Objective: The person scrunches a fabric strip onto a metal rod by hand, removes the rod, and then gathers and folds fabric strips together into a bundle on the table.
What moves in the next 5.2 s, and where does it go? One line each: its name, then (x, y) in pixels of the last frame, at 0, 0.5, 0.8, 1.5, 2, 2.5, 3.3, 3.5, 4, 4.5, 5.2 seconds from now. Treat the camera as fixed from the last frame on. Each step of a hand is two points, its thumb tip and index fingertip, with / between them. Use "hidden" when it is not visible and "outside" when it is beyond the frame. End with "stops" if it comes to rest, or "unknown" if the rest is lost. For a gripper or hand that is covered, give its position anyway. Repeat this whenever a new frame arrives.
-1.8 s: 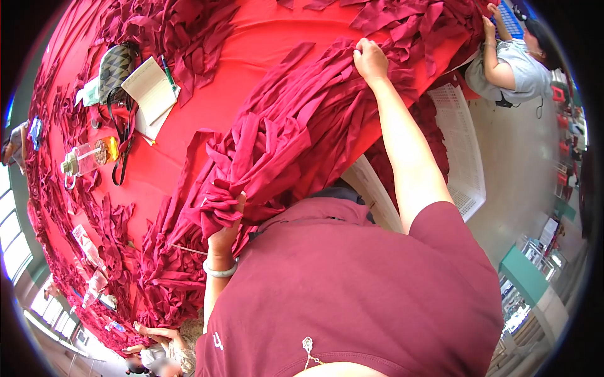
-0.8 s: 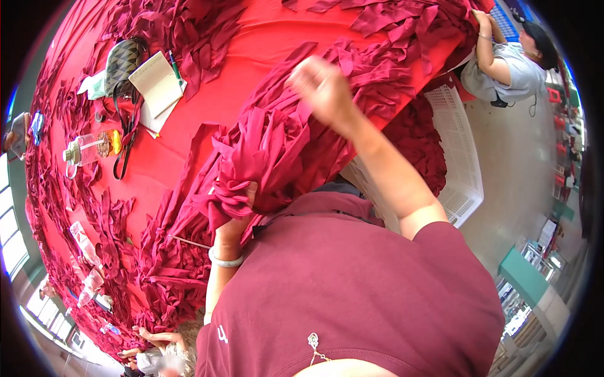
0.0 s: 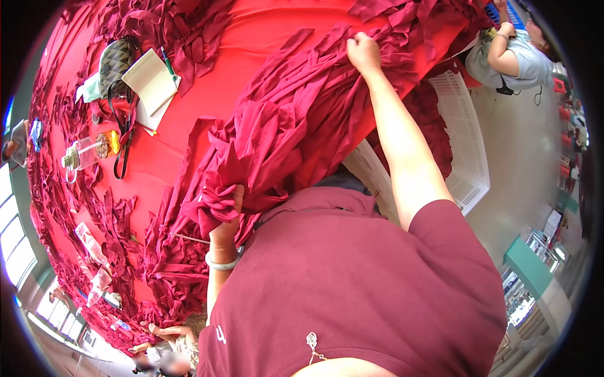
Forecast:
bundle of crimson fabric strips: (238, 173) (239, 170) (238, 169) (237, 175) (195, 217) (221, 194) (207, 194) (227, 178) (238, 175) (190, 225) (221, 198)
crimson fabric strip: hidden (333, 90) (347, 87) (307, 91) (224, 113) (236, 171) hidden hidden hidden hidden hidden
crimson fabric strip: hidden hidden hidden hidden hidden hidden (368, 88) (371, 113) (374, 100) (284, 156) hidden
left hand: (240, 189)/(230, 189) (237, 192)/(226, 187) (233, 194)/(224, 191) (238, 191)/(226, 181) (156, 230)/(170, 224) (204, 209)/(206, 202) (155, 215)/(150, 215) (177, 199)/(173, 197) (197, 189)/(192, 188) (212, 195)/(205, 191) (170, 220)/(163, 216)
right hand: (348, 39)/(357, 40) (386, 77)/(383, 79) (390, 63)/(390, 60) (328, 75)/(336, 69) (210, 48)/(230, 40) (207, 130)/(208, 127) (410, 31)/(412, 26) (418, 68)/(421, 64) (413, 55)/(419, 54) (189, 212)/(192, 199) (399, 45)/(402, 47)

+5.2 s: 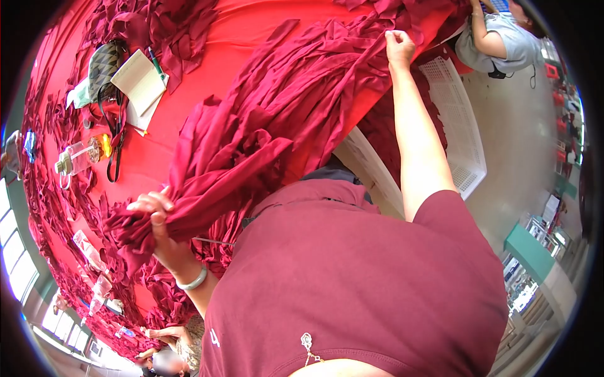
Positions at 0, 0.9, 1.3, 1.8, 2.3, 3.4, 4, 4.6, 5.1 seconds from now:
bundle of crimson fabric strips: (210, 188) (218, 178) (185, 195) (225, 165) (227, 160) (188, 208) (202, 184) (205, 172) (193, 182)
left hand: (159, 213)/(152, 210) (183, 200)/(178, 199) (203, 188)/(187, 176) (200, 188)/(193, 180) (190, 186)/(192, 180) (209, 192)/(193, 180) (142, 224)/(132, 212) (168, 200)/(165, 194) (155, 215)/(150, 209)
right hand: (386, 31)/(389, 33) (347, 42)/(353, 43) (214, 162)/(209, 154) (374, 53)/(380, 50) (371, 44)/(378, 41) (202, 204)/(193, 187) (338, 34)/(348, 35) (315, 29)/(324, 22) (324, 26)/(330, 20)

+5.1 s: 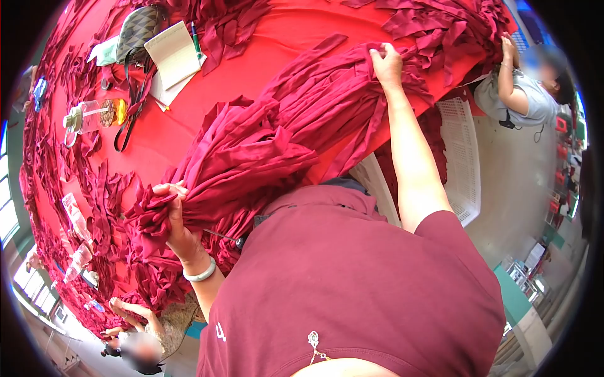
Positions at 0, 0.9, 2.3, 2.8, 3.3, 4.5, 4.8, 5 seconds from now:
bundle of crimson fabric strips: (225, 172) (197, 193) (242, 159) (257, 159) (259, 156) (214, 181) (268, 160) (268, 159)
left hand: (176, 197)/(171, 190) (239, 180)/(223, 155) (239, 177)/(232, 167) (243, 177)/(235, 164) (245, 178)/(241, 167) (245, 178)/(232, 161) (227, 173)/(226, 166) (234, 174)/(237, 165)
right hand: (370, 50)/(376, 45) (221, 184)/(219, 173) (355, 54)/(360, 49) (308, 97)/(308, 94) (377, 50)/(386, 47) (249, 178)/(250, 169) (390, 85)/(397, 86) (398, 86)/(403, 89)

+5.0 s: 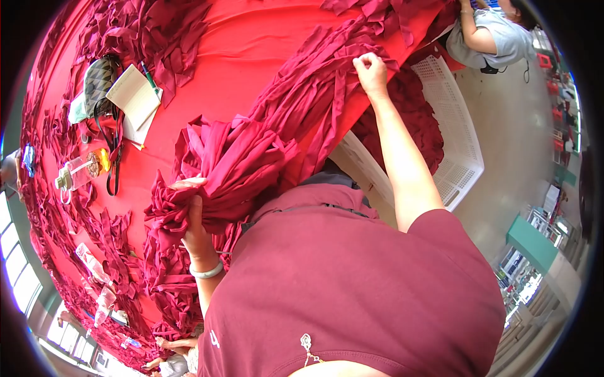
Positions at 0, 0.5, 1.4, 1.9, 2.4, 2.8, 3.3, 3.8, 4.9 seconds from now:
bundle of crimson fabric strips: (225, 174) (231, 168) (230, 167) (212, 186) (237, 170) (233, 169) (212, 152) (240, 174) (230, 164)
left hand: (196, 196)/(198, 188) (208, 197)/(200, 188) (214, 194)/(203, 184) (228, 186)/(221, 175) (220, 188)/(211, 183) (215, 186)/(206, 179) (232, 178)/(224, 165) (213, 181)/(217, 178) (257, 186)/(252, 153)
right hand: (353, 61)/(360, 62) (329, 51)/(330, 52) (336, 33)/(347, 34) (223, 139)/(221, 134) (374, 43)/(375, 42) (368, 40)/(373, 39) (185, 220)/(184, 187) (363, 89)/(365, 84) (270, 166)/(262, 152)

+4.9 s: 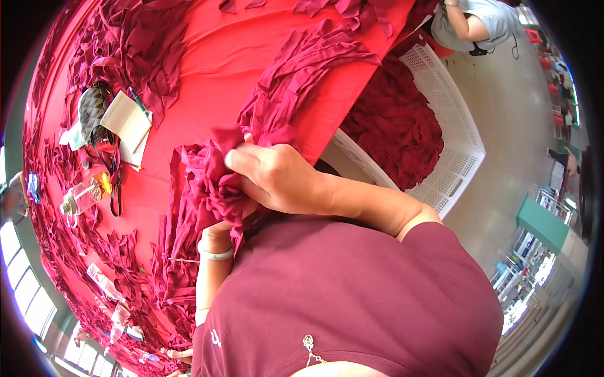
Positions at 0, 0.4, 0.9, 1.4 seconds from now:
bundle of crimson fabric strips: (217, 179) (239, 177) (232, 177) (229, 182)
left hand: (245, 198)/(238, 166) (244, 184)/(237, 173) (232, 186)/(233, 176) (229, 190)/(228, 183)
right hand: (246, 179)/(235, 167) (339, 47)/(346, 44) (349, 46)/(351, 45) (360, 51)/(363, 51)

